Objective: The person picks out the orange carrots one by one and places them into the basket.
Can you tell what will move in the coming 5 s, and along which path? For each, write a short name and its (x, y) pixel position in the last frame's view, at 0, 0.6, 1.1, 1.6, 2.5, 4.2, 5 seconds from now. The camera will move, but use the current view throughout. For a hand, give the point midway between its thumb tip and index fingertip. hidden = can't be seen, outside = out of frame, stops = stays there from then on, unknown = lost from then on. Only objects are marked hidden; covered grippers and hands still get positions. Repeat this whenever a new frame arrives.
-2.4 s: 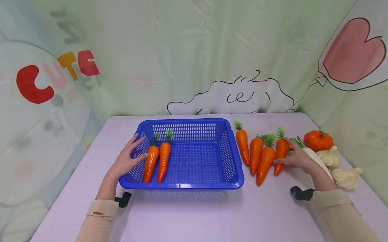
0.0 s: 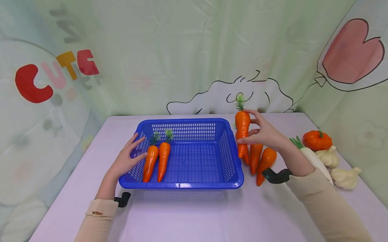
orange carrot with green top: (243, 131) (222, 129) (208, 132) (192, 136) (180, 148) (178, 161) (180, 161)
right hand: (250, 124) (229, 122) (214, 125) (198, 130) (185, 143) (184, 152) (189, 137)

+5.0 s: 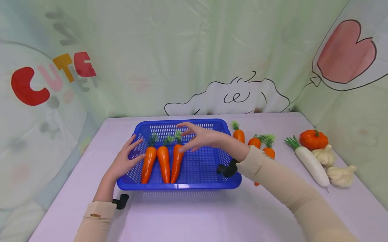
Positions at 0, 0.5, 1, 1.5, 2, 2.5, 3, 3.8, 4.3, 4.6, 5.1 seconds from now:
right hand: (187, 137) (205, 131) (232, 127) (255, 126) (270, 130) (275, 138) (276, 144) (277, 148) (272, 154) (270, 157) (268, 155)

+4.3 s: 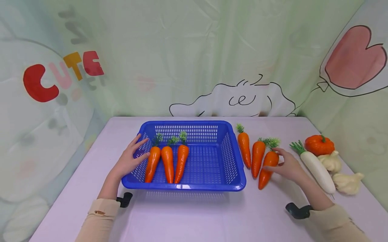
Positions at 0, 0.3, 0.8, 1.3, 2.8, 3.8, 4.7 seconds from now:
orange carrot with green top: (268, 168) (267, 169) (267, 169) (271, 166) (249, 144) (218, 139) (199, 142)
right hand: (276, 158) (274, 161) (272, 159) (279, 157) (256, 133) (224, 129) (204, 134)

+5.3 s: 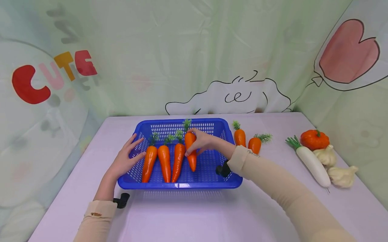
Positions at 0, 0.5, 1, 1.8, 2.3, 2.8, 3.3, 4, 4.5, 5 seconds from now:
orange carrot with green top: (191, 149) (188, 156) (187, 158) stops
right hand: (195, 143) (192, 149) (192, 152) (195, 147) (198, 143) (206, 135) (220, 130) (242, 123) (253, 122) (260, 123)

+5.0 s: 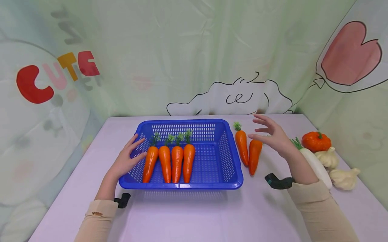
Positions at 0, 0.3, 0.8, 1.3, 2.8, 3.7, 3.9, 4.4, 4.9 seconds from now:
orange carrot with green top: (255, 155) (255, 155) (255, 155) (255, 155) (255, 156) (255, 149) (254, 147) (248, 142) (236, 138)
right hand: (261, 124) (262, 128) (263, 133) (263, 138) (261, 146) (263, 139) (261, 136) (257, 131) (246, 126)

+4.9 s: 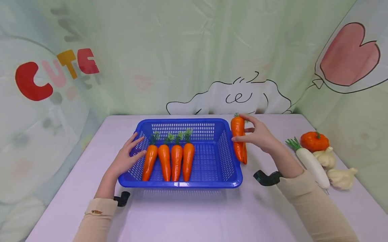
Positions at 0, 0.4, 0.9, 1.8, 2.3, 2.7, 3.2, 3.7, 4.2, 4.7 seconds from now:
orange carrot with green top: (238, 136) (230, 134) (216, 134) (202, 139) (199, 146) (199, 152) (200, 157) stops
right hand: (245, 126) (236, 124) (223, 124) (207, 132) (204, 139) (203, 145) (205, 149) (204, 146) (202, 143) (206, 142)

